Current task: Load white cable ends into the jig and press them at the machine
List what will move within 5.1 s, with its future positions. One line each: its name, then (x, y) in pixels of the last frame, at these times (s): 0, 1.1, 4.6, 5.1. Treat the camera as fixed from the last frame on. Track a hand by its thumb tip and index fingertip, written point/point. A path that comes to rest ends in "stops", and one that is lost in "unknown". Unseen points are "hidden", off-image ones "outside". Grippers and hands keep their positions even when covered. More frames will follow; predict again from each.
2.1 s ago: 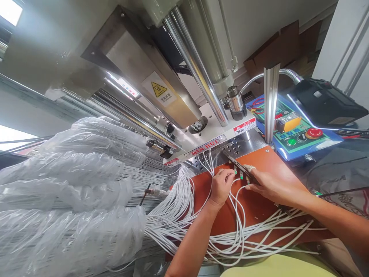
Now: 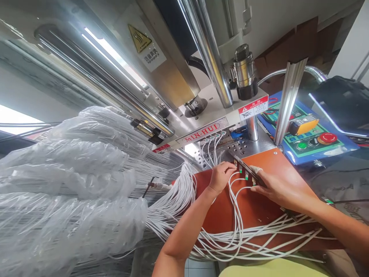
dark metal jig bar: (248, 170) (245, 169) (250, 180) (250, 180)
bunch of white cables with connector ends: (236, 209) (235, 212) (227, 210) (227, 210)
bunch of white cables with connector ends: (212, 152) (212, 152) (215, 175) (227, 237)
left hand: (234, 169)/(237, 169) (237, 173)/(236, 166) (215, 148)/(217, 155) (247, 204)/(249, 213)
right hand: (254, 187)/(248, 175) (257, 188)/(257, 178) (219, 132)/(218, 133) (233, 144)/(238, 147)

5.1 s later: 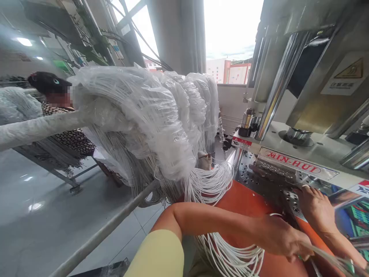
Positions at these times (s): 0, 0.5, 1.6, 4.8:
dark metal jig bar: (297, 237) (297, 237) (284, 224) (286, 174)
dark metal jig bar: hidden (332, 242) (310, 223) hidden
bunch of white cables with connector ends: (264, 235) (264, 235) (267, 248) (270, 190)
bunch of white cables with connector ends: (257, 254) (221, 171) hidden hidden
left hand: (303, 254)/(304, 263) (240, 145)/(234, 140) (270, 217)/(279, 210) (248, 184)/(262, 185)
right hand: (298, 192)/(299, 198) outside (294, 252)/(290, 236) (299, 190)/(289, 173)

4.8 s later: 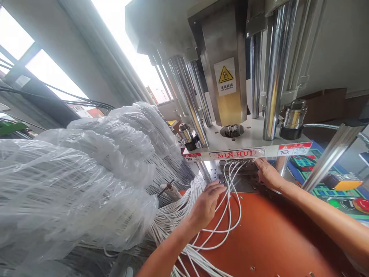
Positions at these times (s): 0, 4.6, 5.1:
left hand: (216, 197)/(227, 189) (249, 252)/(243, 258) (241, 244)/(241, 251)
right hand: (260, 169)/(247, 159) (286, 262)/(271, 231) (279, 258)/(271, 252)

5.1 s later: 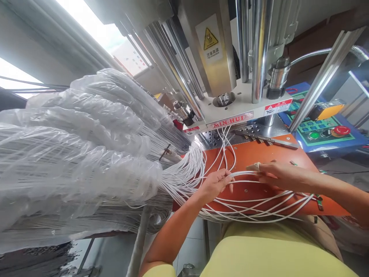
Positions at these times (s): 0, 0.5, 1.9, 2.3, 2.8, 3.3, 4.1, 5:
dark metal jig bar: (266, 139) (266, 139) (257, 141) (257, 146) (260, 150) stops
bunch of white cables with green connectors: (242, 175) (255, 186) (244, 194) (243, 193) (244, 192) (249, 186) (250, 190) (249, 185)
right hand: (262, 179)/(256, 178) (278, 169)/(281, 173) (275, 152)/(269, 148) (267, 162)/(263, 157) (267, 162)/(260, 155) (267, 160)/(260, 155) (267, 161)/(261, 156) (265, 158)/(262, 157)

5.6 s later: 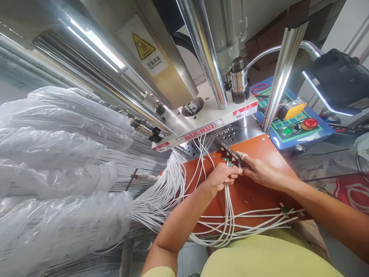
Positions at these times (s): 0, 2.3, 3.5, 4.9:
bunch of white cables with green connectors: (228, 205) (225, 202) (222, 201) (221, 200)
left hand: (246, 171)/(235, 173) (234, 168)/(234, 164) (224, 164)/(225, 162) (207, 159)/(206, 154)

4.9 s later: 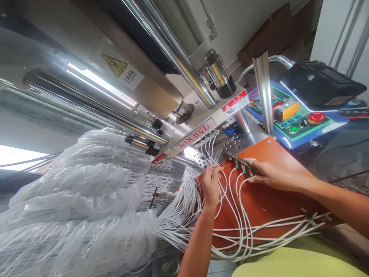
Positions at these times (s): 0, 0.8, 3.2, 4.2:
dark metal jig bar: (246, 165) (246, 164) (251, 170) (251, 170)
bunch of white cables with connector ends: (210, 156) (210, 156) (211, 170) (215, 171)
bunch of white cables with green connectors: (239, 209) (239, 209) (230, 196) (230, 196)
left hand: (217, 169)/(215, 164) (230, 165)/(234, 164) (210, 149)/(213, 151) (209, 148)/(214, 151)
right hand: (250, 180)/(247, 170) (250, 179)/(245, 168) outside/(367, 125) unknown

